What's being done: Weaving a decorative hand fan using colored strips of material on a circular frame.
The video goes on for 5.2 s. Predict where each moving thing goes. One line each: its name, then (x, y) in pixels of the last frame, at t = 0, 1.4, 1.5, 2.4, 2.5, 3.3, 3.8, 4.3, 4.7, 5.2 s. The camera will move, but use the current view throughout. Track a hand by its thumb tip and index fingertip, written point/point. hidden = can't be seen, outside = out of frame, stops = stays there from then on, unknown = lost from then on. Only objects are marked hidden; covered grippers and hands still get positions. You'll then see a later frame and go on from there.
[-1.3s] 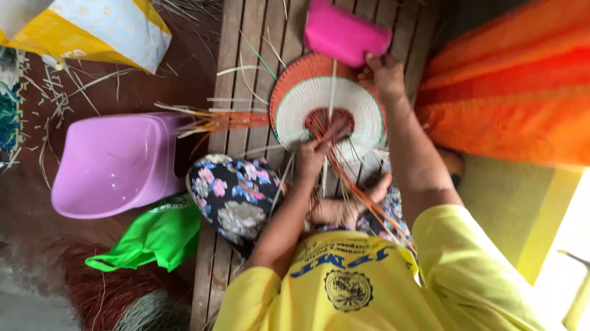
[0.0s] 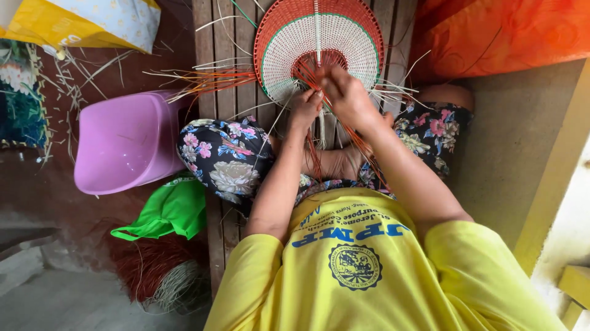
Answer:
left hand: (321, 91)/(325, 93) (319, 93)/(318, 91) (316, 92)/(317, 90) (317, 92)/(319, 96) (317, 92)/(320, 96) (321, 100)/(320, 95) (316, 99)/(315, 97) (317, 100)/(317, 96) (312, 96)/(306, 103) (285, 35)/(285, 43)
right hand: (320, 83)/(320, 83) (323, 91)/(324, 97) (323, 88)/(322, 93) (331, 91)/(326, 96) (331, 91)/(325, 96) (319, 93)/(323, 102) (318, 95)/(323, 104) (319, 91)/(324, 98) (318, 95)/(324, 100) (313, 80)/(320, 95)

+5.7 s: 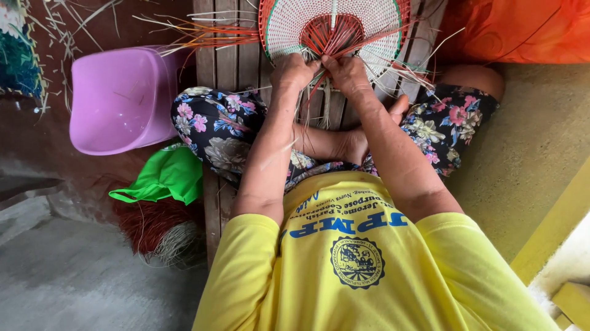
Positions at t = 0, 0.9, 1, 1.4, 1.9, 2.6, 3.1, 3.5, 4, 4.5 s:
round red and white woven fan: (334, 18) (332, 21) (332, 22) (331, 20) (333, 21) (333, 24) (329, 24) (330, 22) (333, 28) (330, 30)
left hand: (322, 60)/(304, 72) (322, 74)/(318, 80) (335, 90)/(337, 98) (394, 168)/(379, 164) (335, 83)/(349, 47) (252, 117)/(259, 89) (320, 83)/(320, 82) (324, 80)/(328, 80) (328, 73)/(328, 69) (330, 73)/(328, 69)
right hand: (322, 56)/(332, 75) (321, 58)/(327, 77) (320, 57)/(328, 58) (329, 77)/(332, 83) (334, 85)/(332, 83) (330, 81)/(334, 87) (326, 81)/(328, 83) (329, 78)/(331, 82) (360, 102)/(370, 111) (336, 69)/(335, 76)

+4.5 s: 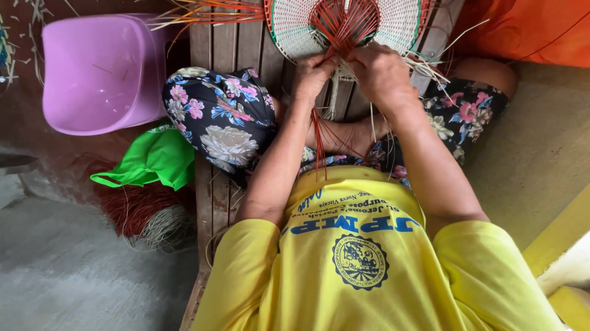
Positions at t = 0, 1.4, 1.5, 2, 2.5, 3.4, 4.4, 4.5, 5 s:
right hand: (351, 54)/(348, 62) (356, 59)/(356, 57) (352, 61)/(357, 56) (351, 61)/(352, 59) (358, 64)/(352, 59) (357, 70)/(340, 64) (351, 61)/(350, 66) (350, 63)/(349, 68) (354, 60)/(349, 64)

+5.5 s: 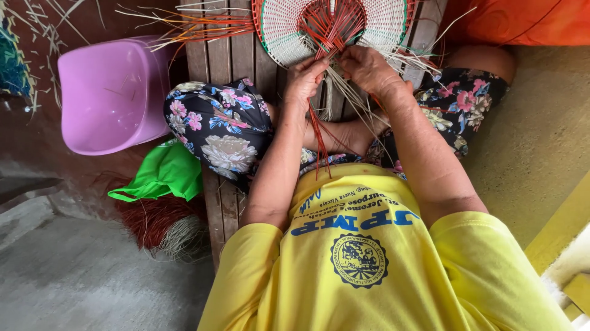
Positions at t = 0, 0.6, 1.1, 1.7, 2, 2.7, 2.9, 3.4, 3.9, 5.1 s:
right hand: (343, 63)/(340, 67) (336, 62)/(335, 56) (328, 73)/(325, 66) (342, 69)/(339, 72) (341, 65)/(342, 70) (338, 67)/(336, 68) (337, 72)/(333, 69) (338, 70)/(335, 71) (343, 69)/(341, 69) (314, 39)/(310, 36)

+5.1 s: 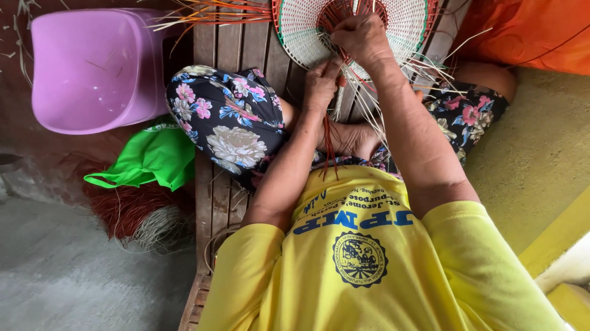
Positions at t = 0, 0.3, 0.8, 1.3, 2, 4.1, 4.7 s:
left hand: (339, 58)/(348, 59) (338, 60)/(344, 64) (337, 58)/(343, 71) (339, 61)/(344, 63) (338, 72)/(336, 68) (340, 76)/(340, 75) (341, 75)/(340, 74)
right hand: (334, 37)/(330, 33) (330, 44)/(329, 44) (355, 50)/(351, 32) (354, 74)/(352, 65) (325, 36)/(323, 37) (334, 23)/(344, 22) (336, 27)/(341, 28)

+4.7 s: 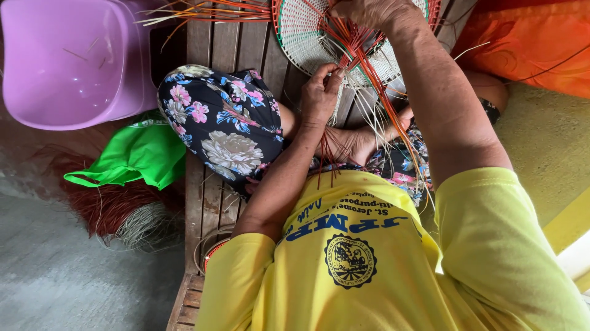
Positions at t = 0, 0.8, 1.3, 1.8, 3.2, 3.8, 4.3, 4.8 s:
right hand: (338, 17)/(342, 18) (335, 18)/(348, 19) (339, 17)/(351, 21) (341, 22)/(350, 27) (359, 46)/(363, 40) (360, 54)/(367, 51) (361, 54)/(372, 55) (369, 51)/(369, 55)

